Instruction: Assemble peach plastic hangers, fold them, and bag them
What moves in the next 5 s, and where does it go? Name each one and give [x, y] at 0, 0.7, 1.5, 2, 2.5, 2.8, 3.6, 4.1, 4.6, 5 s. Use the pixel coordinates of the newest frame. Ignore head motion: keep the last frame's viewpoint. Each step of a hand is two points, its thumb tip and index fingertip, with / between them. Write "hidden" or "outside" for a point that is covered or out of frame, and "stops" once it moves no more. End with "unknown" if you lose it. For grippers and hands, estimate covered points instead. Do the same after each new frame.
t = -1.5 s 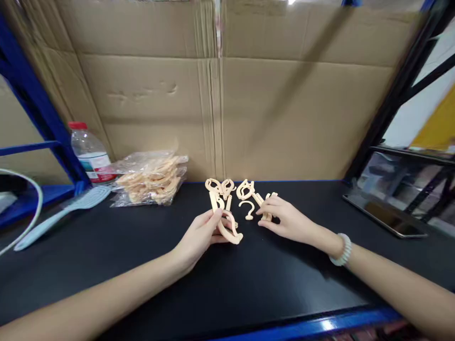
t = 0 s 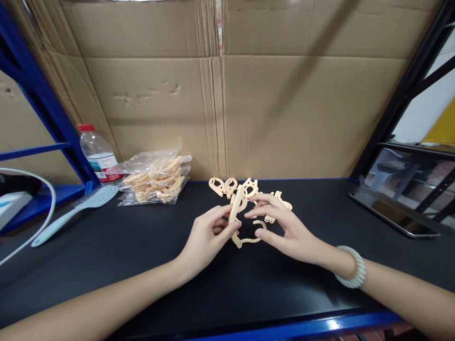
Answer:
peach plastic folding hanger: [234, 224] [237, 218] [234, 235] [218, 248] [218, 236] [222, 231] [245, 239] [241, 241] [222, 213] [225, 208]
peach hanger end extension: hidden [261, 204] [275, 249] [281, 191] [284, 201] hidden hidden hidden hidden hidden
peach hanger hook: [255, 238] [249, 242] [233, 270] [229, 262] [229, 224] [232, 218] [246, 221] [258, 224] [265, 219] [266, 215]
left hand: [241, 224]/[243, 209] [236, 222]/[242, 208] [243, 232]/[231, 237] [232, 215]/[231, 230] [223, 203]/[223, 215] [221, 201]/[219, 211] [247, 249]/[252, 239] [251, 251]/[243, 260] [240, 235]/[240, 238] [227, 223]/[234, 228]
right hand: [256, 233]/[247, 220] [261, 209]/[258, 212] [253, 228]/[259, 245] [281, 193]/[275, 199] [293, 202]/[277, 208] [272, 209]/[257, 199] [252, 253]/[257, 252] [251, 262]/[257, 262] [259, 223]/[261, 224] [260, 219]/[261, 220]

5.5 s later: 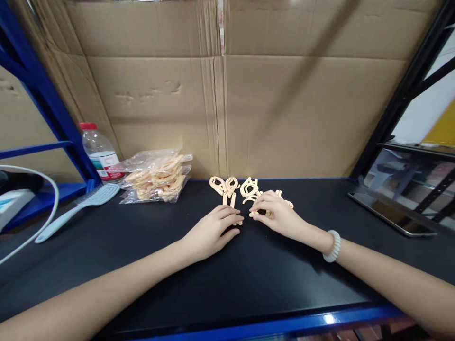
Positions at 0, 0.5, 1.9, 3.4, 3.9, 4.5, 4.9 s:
peach plastic folding hanger: [249, 188] [249, 188] [249, 174] [241, 211] [228, 212] [242, 222] [232, 251]
peach hanger hook: [255, 212] [248, 205] [248, 201] stops
peach hanger end extension: hidden hidden hidden hidden hidden [283, 189] [282, 211]
left hand: [239, 230]/[246, 222] [238, 227]/[240, 224] [235, 217]/[238, 213] [246, 226]/[237, 221] [233, 213]/[227, 207] [240, 227]/[248, 221] [252, 231]/[253, 231]
right hand: [253, 216]/[251, 214] [249, 214]/[245, 214] [251, 182]/[250, 185] [264, 211]/[254, 211] [265, 217]/[258, 214] [267, 203]/[271, 200] [257, 224]/[261, 220]

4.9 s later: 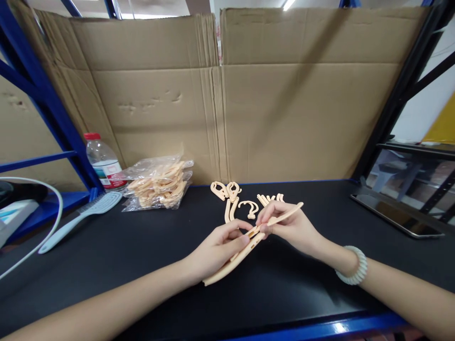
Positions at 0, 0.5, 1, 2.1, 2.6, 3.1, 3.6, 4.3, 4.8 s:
peach plastic folding hanger: [235, 258] [229, 281] [230, 288] [235, 245] [240, 244] [237, 235] [235, 232] [234, 238] [235, 238]
peach hanger end extension: [284, 215] [280, 230] [300, 283] [290, 200] hidden hidden hidden hidden hidden
curved peach hanger arm: hidden hidden hidden hidden hidden [257, 244] [261, 239] [280, 193] [270, 211]
left hand: [254, 237]/[256, 236] [249, 240]/[249, 256] [251, 246]/[244, 266] [237, 221]/[243, 211] [228, 205]/[244, 213] [241, 225]/[239, 222] [239, 216]/[237, 227] [239, 220]/[239, 228] [240, 221]/[240, 228]
right hand: [260, 229]/[264, 225] [258, 239]/[255, 245] [263, 261]/[259, 266] [284, 195]/[281, 196] [256, 251]/[254, 253] [260, 239]/[261, 241] [267, 230]/[267, 243] [277, 203]/[268, 205] [265, 219]/[259, 220]

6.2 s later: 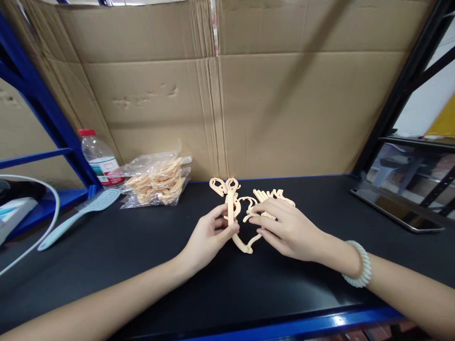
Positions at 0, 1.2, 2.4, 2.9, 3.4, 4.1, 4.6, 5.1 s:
peach plastic folding hanger: [234, 225] [233, 221] [234, 229] [234, 243] [222, 259] [224, 235] [227, 233] [240, 223]
peach hanger end extension: hidden hidden [274, 238] [269, 230] [268, 210] [284, 199] hidden hidden
peach hanger hook: [256, 236] [266, 243] hidden [234, 270] [234, 277] [237, 221] [241, 214] hidden
left hand: [243, 224]/[241, 209] [238, 219]/[237, 201] [231, 226]/[245, 214] [245, 234]/[238, 237] [234, 224]/[233, 234] [224, 204]/[224, 214] [227, 204]/[225, 213] [239, 227]/[243, 208]
right hand: [263, 228]/[251, 224] [257, 225]/[248, 219] [255, 223]/[254, 238] [256, 231]/[262, 246] [267, 212]/[264, 222] [294, 199]/[277, 203] [251, 253]/[236, 237] [256, 236]/[258, 236]

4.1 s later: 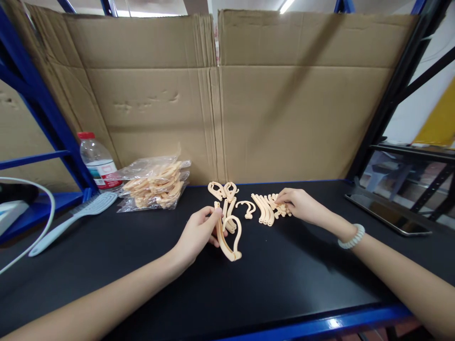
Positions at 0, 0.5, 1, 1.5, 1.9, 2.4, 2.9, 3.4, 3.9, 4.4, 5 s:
peach plastic folding hanger: [223, 239] [227, 236] [240, 227] [233, 241] [233, 241] [226, 233] [217, 214] [222, 209] [222, 207] [219, 206] [217, 204]
peach hanger hook: [236, 224] [240, 218] hidden hidden hidden [268, 219] [266, 212] [261, 206] [249, 208] [245, 208] [245, 208]
left hand: [224, 208]/[223, 218] [227, 208]/[225, 217] [239, 230]/[243, 212] [251, 249]/[241, 252] [250, 251]/[243, 257] [250, 253]/[242, 258] [226, 225]/[224, 227] [226, 233]/[230, 230] [235, 231]/[239, 227] [233, 230]/[235, 226] [232, 229]/[233, 220]
right hand: [291, 204]/[275, 207] [251, 256]/[236, 241] [255, 239]/[257, 239] [255, 247]/[261, 253] [253, 255]/[259, 256] [252, 253]/[255, 256] [260, 218]/[258, 216] [256, 215]/[253, 214] [252, 218]/[244, 207] [262, 226]/[255, 206] [252, 194]/[244, 187]

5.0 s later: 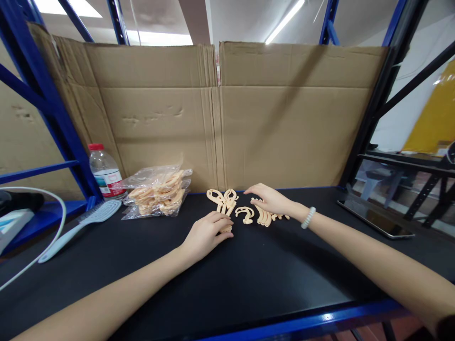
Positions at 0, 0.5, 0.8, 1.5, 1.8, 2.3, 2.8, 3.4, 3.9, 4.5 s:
peach plastic folding hanger: [230, 196] [227, 194] [231, 195] [242, 229] [240, 232] [233, 222] [228, 246] [222, 263] [221, 272] [219, 243]
peach hanger end extension: hidden hidden hidden hidden hidden hidden [265, 204] [263, 224] [275, 245] [281, 182]
left hand: [232, 234]/[233, 226] [230, 231]/[234, 230] [230, 232]/[233, 230] [251, 238]/[245, 220] [240, 228]/[239, 230] [229, 216]/[227, 212] [236, 218]/[241, 233] [245, 241]/[245, 253] [245, 245]/[239, 263] [234, 218]/[239, 223]
right hand: [251, 201]/[243, 194] [236, 198]/[223, 198] [237, 197]/[231, 191] [239, 232]/[239, 231] [244, 227]/[247, 229] [261, 206]/[264, 210] [250, 224]/[254, 220] [246, 237]/[246, 240] [255, 242]/[246, 252] [278, 195]/[276, 194]

